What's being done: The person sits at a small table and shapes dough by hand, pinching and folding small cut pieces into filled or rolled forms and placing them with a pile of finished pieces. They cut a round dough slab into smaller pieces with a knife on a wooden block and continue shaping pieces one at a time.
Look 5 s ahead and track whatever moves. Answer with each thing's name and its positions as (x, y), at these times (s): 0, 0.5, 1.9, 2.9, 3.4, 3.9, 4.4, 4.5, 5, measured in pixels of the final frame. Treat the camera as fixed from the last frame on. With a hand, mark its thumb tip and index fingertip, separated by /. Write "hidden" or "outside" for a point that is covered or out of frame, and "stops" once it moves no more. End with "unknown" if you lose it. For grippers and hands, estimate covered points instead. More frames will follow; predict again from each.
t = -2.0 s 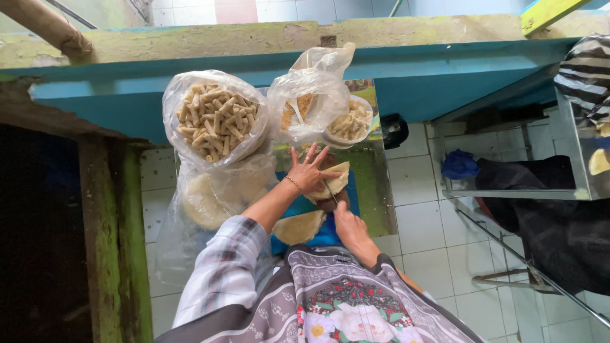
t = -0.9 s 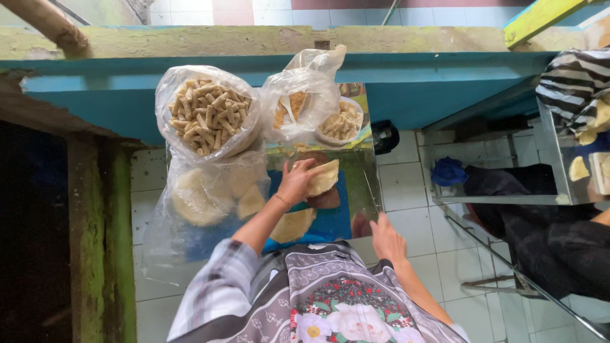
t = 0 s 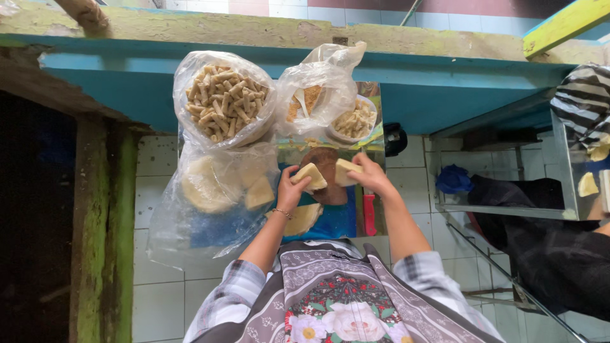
red-handled knife: (369, 197) (369, 197) (369, 197) (369, 197) (372, 199) (374, 200) (334, 196) stops
stack of cut dough sheets: (312, 176) (315, 180) (279, 143) stops
stack of cut dough sheets: (302, 219) (302, 219) (302, 216) (321, 207) (329, 178) (329, 178) (324, 179) (324, 178) (332, 178)
left hand: (312, 175)/(301, 166) (308, 173)/(311, 164) (300, 205)/(298, 201) (318, 213)/(318, 196) (313, 179)/(312, 167) (315, 193)/(313, 169) (308, 180)/(296, 168) (308, 180)/(297, 168) (317, 190)/(335, 181)
right hand: (347, 172)/(353, 162) (319, 180)/(322, 171) (276, 142)/(286, 129) (334, 206)/(331, 197) (345, 172)/(355, 158) (372, 203)/(380, 193) (332, 211)/(340, 207) (331, 212)/(340, 209) (331, 211)/(340, 212)

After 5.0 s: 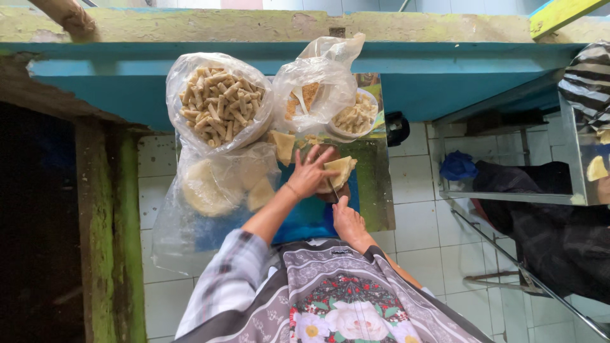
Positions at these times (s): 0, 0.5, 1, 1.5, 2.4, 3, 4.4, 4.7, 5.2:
red-handled knife: (335, 195) (337, 197) (333, 186) (333, 184) (374, 185) (367, 190) stops
stack of cut dough sheets: (335, 173) (336, 173) (336, 166) (336, 165) (333, 171) (326, 175) (321, 214) (311, 212) (303, 206)
left hand: (320, 185)/(337, 175) (319, 185)/(339, 173) (320, 175)/(340, 168) (318, 177)/(339, 166) (320, 171)/(316, 154) (315, 177)/(310, 164) (309, 231)/(306, 227) (301, 223)/(289, 211) (297, 205)/(289, 197)
right hand: (334, 206)/(344, 206) (336, 207)/(345, 207) (333, 194)/(341, 193) (334, 196)/(342, 194) (369, 199)/(382, 189) (339, 168)/(334, 153) (329, 221)/(330, 223) (323, 215)/(324, 217) (316, 215)/(312, 204)

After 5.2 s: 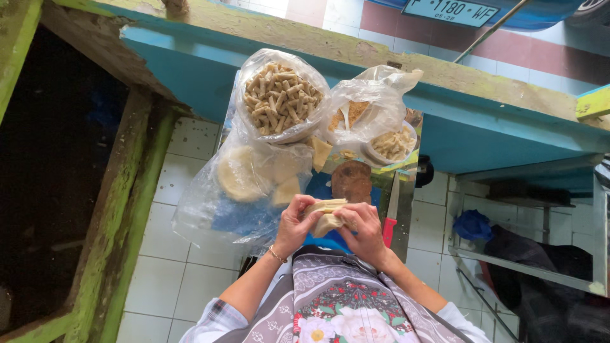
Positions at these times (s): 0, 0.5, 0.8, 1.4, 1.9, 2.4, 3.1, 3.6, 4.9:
stack of cut dough sheets: (320, 152) (320, 152) (320, 152) (320, 152) (319, 152) (318, 153) (272, 241) (224, 263) (267, 202)
stack of cut dough sheets: (327, 215) (300, 234) (282, 248) (266, 250) (323, 211) (322, 211) (315, 210) stops
left hand: (320, 213)/(315, 204) (306, 245)/(293, 218) (287, 254)/(273, 232) (269, 253)/(261, 237) (328, 208)/(312, 191) (324, 211)/(310, 193) (280, 249)/(259, 226) (227, 259)/(217, 249) (276, 190)/(267, 176)
right hand: (337, 227)/(337, 214) (309, 243)/(301, 223) (293, 248)/(284, 237) (328, 160)/(329, 152) (313, 153)/(317, 137) (314, 160)/(325, 141) (283, 245)/(279, 222) (259, 239)/(243, 224) (278, 239)/(275, 234)

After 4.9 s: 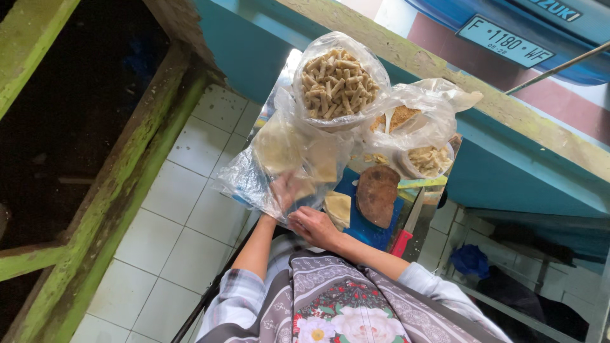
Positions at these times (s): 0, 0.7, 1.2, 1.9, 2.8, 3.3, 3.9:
left hand: (302, 178)/(296, 162) (194, 183)/(176, 181) (238, 160)/(234, 153) (249, 193)/(257, 184) (235, 157)/(241, 150) (234, 155)/(234, 143) (225, 146)/(222, 136)
right hand: (294, 226)/(292, 220) (339, 157)/(357, 137) (345, 137)/(360, 129) (305, 220)/(302, 211) (308, 212)/(303, 210) (318, 214)/(315, 201) (353, 189)/(357, 178)

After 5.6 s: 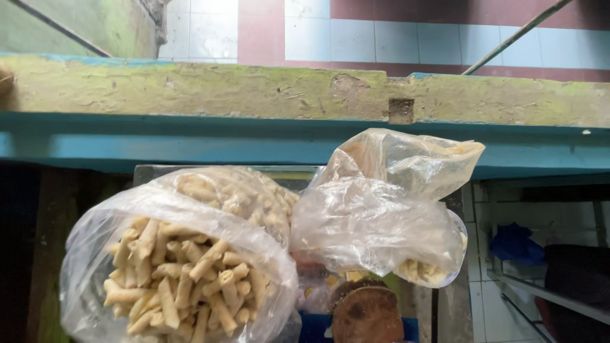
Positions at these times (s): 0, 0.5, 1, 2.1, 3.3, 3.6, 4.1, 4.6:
red-handled knife: outside outside outside outside outside (445, 307) (405, 302) (405, 302)
stack of cut dough sheets: outside outside outside (317, 333) (315, 340) stops
brown wooden cutting block: (367, 316) (367, 316) (367, 316) (378, 299) (423, 289) (429, 320) (428, 320) (431, 312)
small plastic tub of filling: (431, 257) (431, 257) (431, 257) (431, 257) (431, 257) (431, 257) (421, 222) (425, 211)
right hand: (353, 264)/(351, 258) (350, 248)/(348, 241) (360, 306)/(359, 292) (367, 302)/(385, 283) outside/(493, 339) (464, 264)/(466, 251) (456, 183)/(451, 193) (454, 184)/(447, 188)

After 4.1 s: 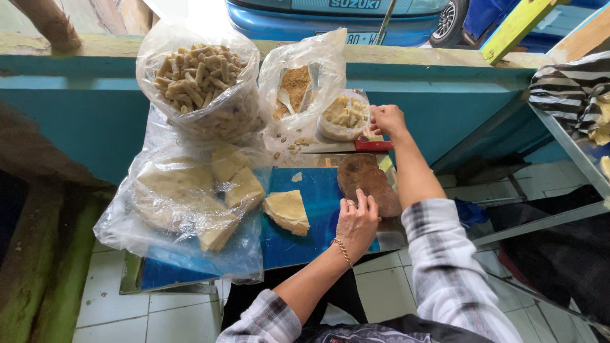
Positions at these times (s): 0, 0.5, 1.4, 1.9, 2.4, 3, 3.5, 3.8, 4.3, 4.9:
stack of cut dough sheets: (287, 211) (287, 211) (287, 211) (287, 211) (284, 203) (308, 196) (309, 189) (287, 156) stops
small plastic tub of filling: (344, 116) (346, 113) (374, 157) stops
left hand: (376, 219)/(367, 197) (370, 206)/(365, 186) (369, 202)/(363, 197) (369, 206)/(365, 195) (267, 236)/(265, 226) (292, 210)/(293, 201) (305, 195)/(289, 176) (290, 180)/(275, 160) (293, 203)/(295, 200) (294, 204)/(296, 202)
right hand: (365, 105)/(365, 115) (365, 108)/(362, 113) (401, 144)/(396, 149) (399, 110)/(384, 119) (287, 227)/(284, 201) (316, 206)/(314, 194) (314, 211)/(319, 178) (299, 168)/(296, 138) (287, 151)/(288, 145) (296, 136)/(297, 134)

